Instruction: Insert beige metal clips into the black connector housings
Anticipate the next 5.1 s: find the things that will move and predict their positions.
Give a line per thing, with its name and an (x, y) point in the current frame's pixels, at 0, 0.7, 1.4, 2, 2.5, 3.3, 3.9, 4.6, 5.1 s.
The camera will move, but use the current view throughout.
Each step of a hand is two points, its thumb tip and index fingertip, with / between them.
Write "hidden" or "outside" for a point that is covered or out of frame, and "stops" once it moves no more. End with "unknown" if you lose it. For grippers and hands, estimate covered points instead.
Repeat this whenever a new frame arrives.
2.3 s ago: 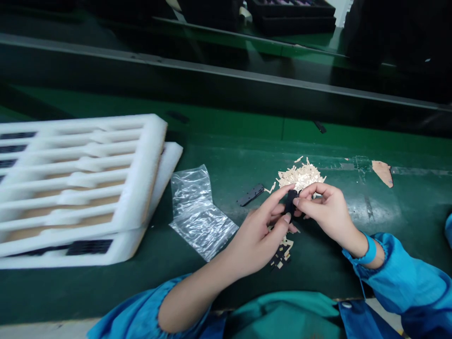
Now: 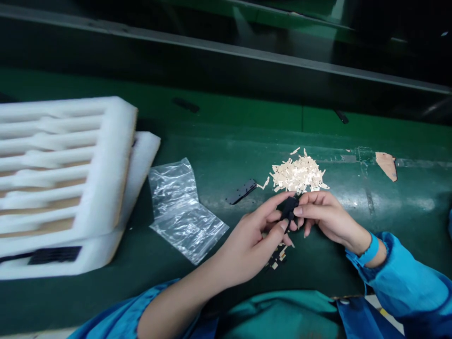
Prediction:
right hand: (291, 213)/(296, 217) (298, 215)/(297, 219) (290, 216)/(299, 217) (293, 216)/(300, 216) (292, 217)/(299, 217) (292, 215)/(299, 216) (295, 213)/(301, 216) (300, 209)/(302, 213) (300, 210)/(302, 205)

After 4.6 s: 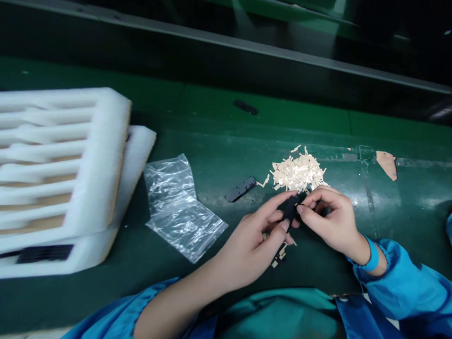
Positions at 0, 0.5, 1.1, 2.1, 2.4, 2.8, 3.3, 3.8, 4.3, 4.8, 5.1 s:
left hand: (286, 221)/(295, 193) (284, 223)/(295, 195) (284, 224)/(296, 198) (291, 225)/(296, 204) (291, 225)/(295, 203) (288, 224)/(295, 201) (286, 225)/(298, 204) (289, 221)/(296, 198) (290, 220)/(296, 197) (292, 214)/(297, 194) (293, 216)/(302, 196)
right hand: (301, 208)/(303, 211) (301, 209)/(303, 204) (303, 208)/(306, 218) (296, 219)/(296, 215) (299, 215)/(300, 214) (303, 211)/(305, 216) (303, 209)/(306, 216) (301, 210)/(303, 212) (289, 212)/(303, 219) (297, 207)/(303, 219) (297, 215)/(303, 223)

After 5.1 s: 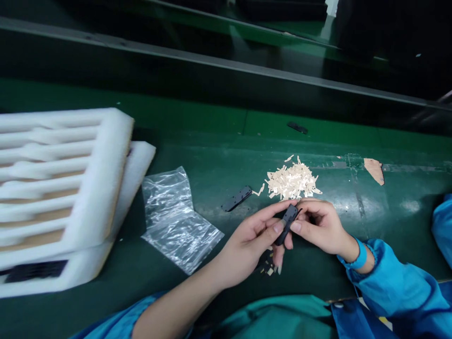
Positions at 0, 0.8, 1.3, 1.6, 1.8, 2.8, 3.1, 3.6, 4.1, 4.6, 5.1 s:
black connector housing: (287, 223) (285, 226) (285, 227) (285, 230) (285, 230) (288, 225) (292, 221) (286, 221) (284, 224) (285, 222) (287, 213)
left hand: (286, 222)/(295, 203) (287, 221)/(292, 218) (286, 224)/(289, 223) (290, 226)/(293, 228) (289, 226)/(295, 228) (286, 223)/(296, 223) (284, 230)/(295, 222) (286, 217)/(291, 217) (288, 228)/(287, 246) (288, 227)/(285, 248) (279, 223)/(288, 209)
right hand: (290, 221)/(296, 229) (297, 219)/(302, 212) (300, 211)/(304, 216) (298, 213)/(303, 218) (298, 213)/(303, 218) (292, 232)/(289, 216) (294, 222)/(293, 215) (293, 218)/(295, 221) (291, 219)/(289, 219) (294, 218)/(294, 220) (291, 215)/(289, 218)

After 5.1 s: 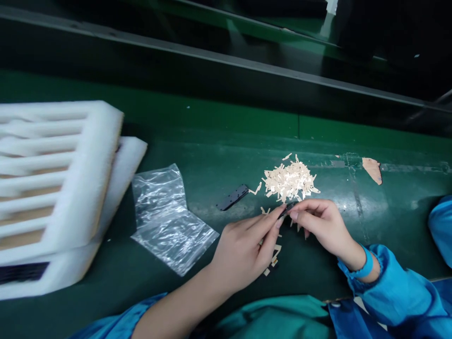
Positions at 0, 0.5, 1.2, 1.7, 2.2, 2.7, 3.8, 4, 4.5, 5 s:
left hand: (277, 223)/(285, 208) (277, 226)/(287, 209) (282, 226)/(290, 210) (280, 228)/(291, 210) (281, 219)/(290, 205) (281, 219)/(293, 208) (274, 226)/(292, 211) (276, 226)/(293, 211) (277, 229)/(295, 213) (276, 219)/(277, 246)
right hand: (289, 215)/(287, 218) (286, 217)/(294, 221) (290, 211)/(291, 216) (292, 214)/(298, 221) (294, 209)/(297, 213) (290, 216)/(295, 220) (301, 212)/(294, 212) (301, 212)/(293, 212) (300, 211)/(293, 212) (298, 213)/(296, 214)

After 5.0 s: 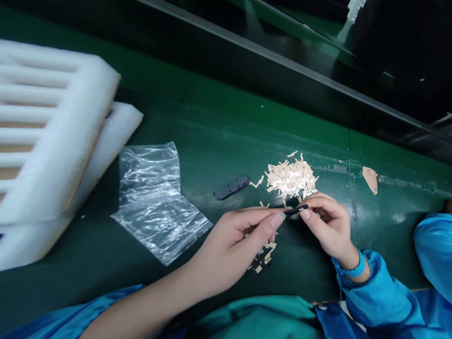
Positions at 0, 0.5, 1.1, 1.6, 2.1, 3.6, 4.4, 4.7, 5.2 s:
black connector housing: (292, 211) (290, 198) (338, 137) stops
small beige and black clip: hidden hidden hidden (272, 242) (276, 228) (295, 216) (292, 209) (293, 213) (293, 215)
left hand: (281, 216)/(277, 243) (276, 200)/(277, 185) (263, 246)/(267, 239) (273, 242)/(267, 250) (275, 236)/(272, 230) (276, 188)/(270, 197) (286, 209)/(290, 216) (289, 214)/(292, 221) (289, 216)/(292, 222)
right hand: (300, 213)/(299, 213) (306, 194)/(309, 199) (276, 247)/(279, 238) (282, 243)/(280, 248) (280, 232)/(278, 237) (294, 220)/(292, 228) (296, 213)/(292, 217) (297, 217)/(290, 223) (297, 218)/(289, 222)

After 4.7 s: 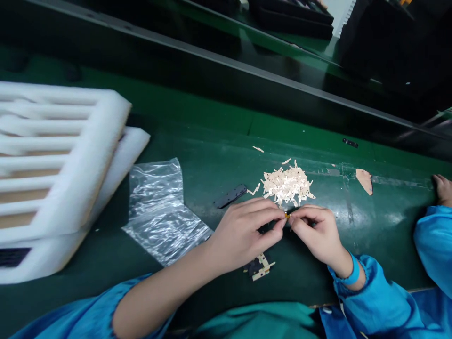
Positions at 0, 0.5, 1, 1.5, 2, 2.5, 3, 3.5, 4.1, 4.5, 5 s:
black connector housing: (231, 196) (231, 196) (231, 196) (231, 196) (231, 196) (231, 196) (231, 196) (231, 196) (228, 191) (227, 190) (242, 188)
small beige and black clip: (287, 217) (288, 219) (286, 217) (283, 229) (284, 213) (284, 209) (285, 211) (284, 216) (291, 213) stops
left hand: (283, 218)/(287, 224) (283, 219)/(287, 226) (283, 219)/(286, 225) (275, 222)/(281, 212) (277, 212)/(281, 218) (274, 212)/(276, 217) (280, 219)/(282, 224) (286, 221)/(280, 225) (246, 197)/(238, 189) (233, 192)/(223, 191) (240, 195)/(258, 182)
right hand: (292, 221)/(286, 227) (292, 221)/(285, 226) (292, 220)/(284, 224) (285, 230)/(278, 247) (281, 218)/(278, 231) (291, 212)/(286, 202) (286, 216)/(289, 220) (281, 226)/(286, 228) (289, 214)/(292, 219) stops

